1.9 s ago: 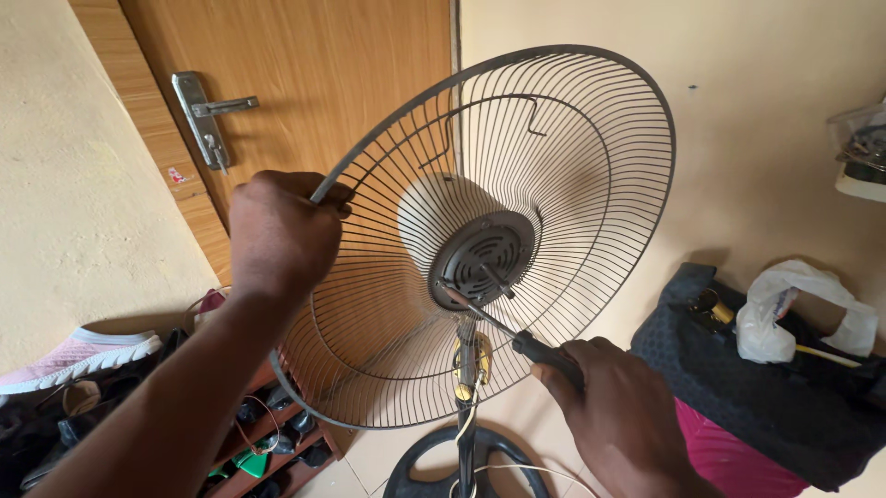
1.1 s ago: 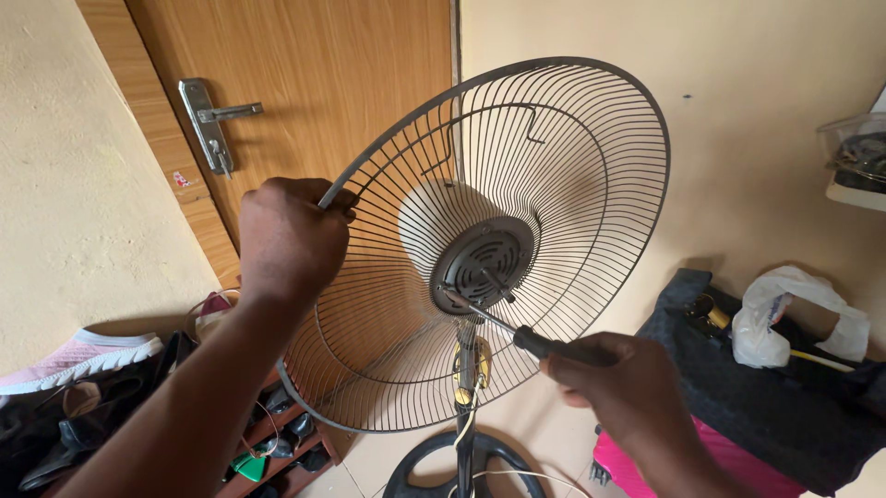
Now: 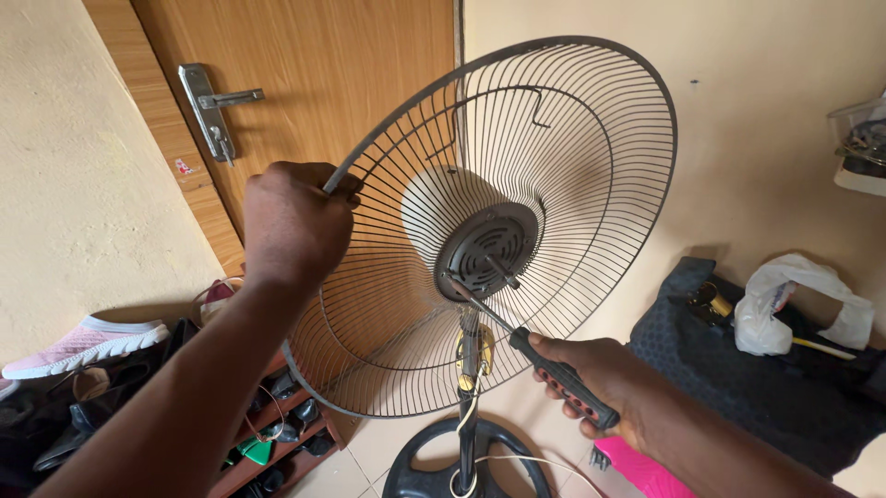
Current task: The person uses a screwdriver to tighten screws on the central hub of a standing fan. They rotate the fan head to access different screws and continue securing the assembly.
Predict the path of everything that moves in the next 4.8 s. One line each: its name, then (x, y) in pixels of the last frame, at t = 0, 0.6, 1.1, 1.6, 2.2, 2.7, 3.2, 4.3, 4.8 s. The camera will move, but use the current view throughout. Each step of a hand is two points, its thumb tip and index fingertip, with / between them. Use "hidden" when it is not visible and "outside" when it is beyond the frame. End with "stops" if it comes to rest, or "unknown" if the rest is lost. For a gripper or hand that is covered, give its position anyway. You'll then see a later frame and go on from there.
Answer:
black-handled screwdriver: (523, 342) (516, 326) (515, 330) (506, 347) (527, 330) (514, 342) (525, 336) (527, 319) (508, 338)
right hand: (534, 340)/(544, 386) (537, 368)/(556, 348) (535, 349)/(547, 352) (509, 404)/(533, 375) (543, 364)/(559, 337) (549, 346)/(542, 375) (541, 368)/(564, 352) (556, 353)/(567, 326) (518, 356)/(540, 358)

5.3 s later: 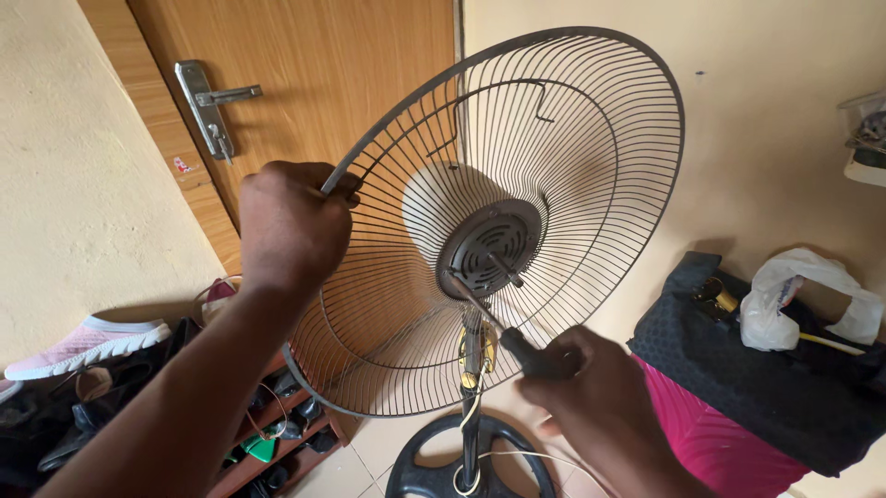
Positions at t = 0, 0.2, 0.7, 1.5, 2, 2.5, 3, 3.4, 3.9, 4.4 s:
black-handled screwdriver: (512, 340) (526, 330) (533, 319) (518, 345) (531, 323) (521, 328) (509, 341) (523, 333) (524, 332) (514, 342)
right hand: (520, 375)/(539, 359) (543, 362)/(563, 336) (553, 356)/(570, 322) (539, 351)/(543, 377) (548, 362)/(559, 325) (538, 368)/(553, 333) (530, 338)/(523, 372) (544, 373)/(558, 351) (543, 382)/(568, 340) (529, 369)/(539, 372)

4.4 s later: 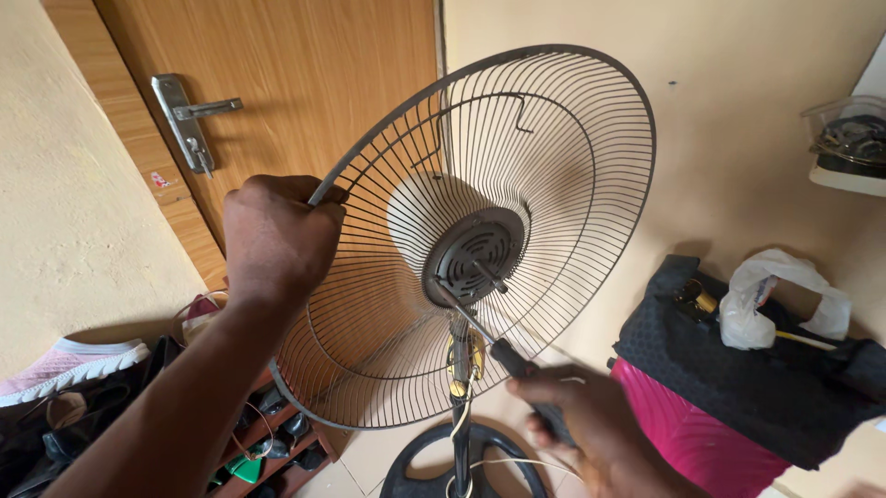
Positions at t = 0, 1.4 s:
right hand: (517, 378)/(527, 380) (540, 347)/(533, 368)

